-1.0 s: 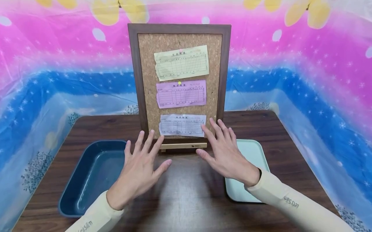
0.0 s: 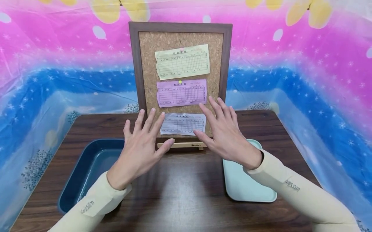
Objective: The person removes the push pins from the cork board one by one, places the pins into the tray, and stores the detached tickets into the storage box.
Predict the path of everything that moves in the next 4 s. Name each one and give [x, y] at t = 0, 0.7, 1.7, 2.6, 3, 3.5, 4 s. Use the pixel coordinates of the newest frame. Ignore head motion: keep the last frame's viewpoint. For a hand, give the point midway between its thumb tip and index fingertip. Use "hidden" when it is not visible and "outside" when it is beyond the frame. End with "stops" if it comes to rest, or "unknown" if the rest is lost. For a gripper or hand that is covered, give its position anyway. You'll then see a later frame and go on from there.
left hand: [167, 126] [167, 111] [175, 99] [164, 82] [157, 78] [152, 73] [155, 69]
right hand: [193, 118] [187, 107] [183, 91] [179, 74] [179, 71] [181, 64] [181, 55]

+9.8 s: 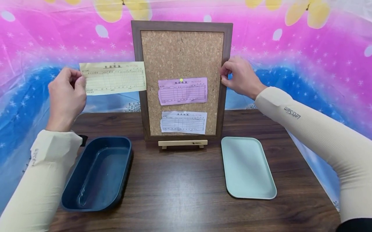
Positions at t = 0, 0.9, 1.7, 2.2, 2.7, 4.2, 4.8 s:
pale yellow ticket: [113, 78] [101, 105] [103, 120] [106, 134] [108, 147] [110, 163] [109, 169]
left hand: [85, 79] [73, 105] [77, 120] [80, 133] [84, 143] [95, 172] [103, 183]
right hand: [218, 79] [224, 94] [228, 107] [229, 118] [229, 129] [226, 141] [226, 146]

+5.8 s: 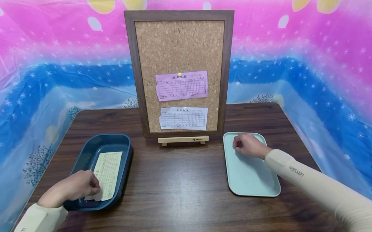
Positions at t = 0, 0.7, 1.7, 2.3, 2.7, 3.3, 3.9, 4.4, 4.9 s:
left hand: [101, 187] [107, 161] [111, 134] [121, 122] [129, 118] [136, 114] [144, 110] [149, 106] [152, 102]
right hand: [230, 146] [229, 141] [220, 128] [214, 120] [213, 117] [208, 112] [203, 108] [202, 105] [199, 102]

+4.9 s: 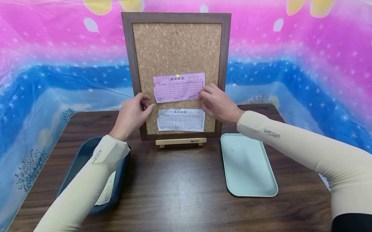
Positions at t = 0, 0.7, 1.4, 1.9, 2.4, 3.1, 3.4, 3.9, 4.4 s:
left hand: [150, 104] [153, 99] [154, 92] [155, 89] [155, 89] [159, 84] [157, 84] stops
right hand: [197, 103] [192, 96] [187, 87] [178, 83] [174, 82] stops

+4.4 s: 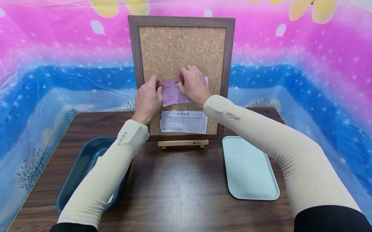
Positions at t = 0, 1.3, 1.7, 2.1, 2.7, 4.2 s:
purple ticket: [182, 92] [177, 94] [171, 97] [160, 98] [146, 101] [110, 119]
left hand: [159, 87] [153, 88] [146, 90] [135, 91] [121, 95] [83, 114]
right hand: [178, 83] [186, 92] [192, 93] [196, 94] [202, 97] [209, 104]

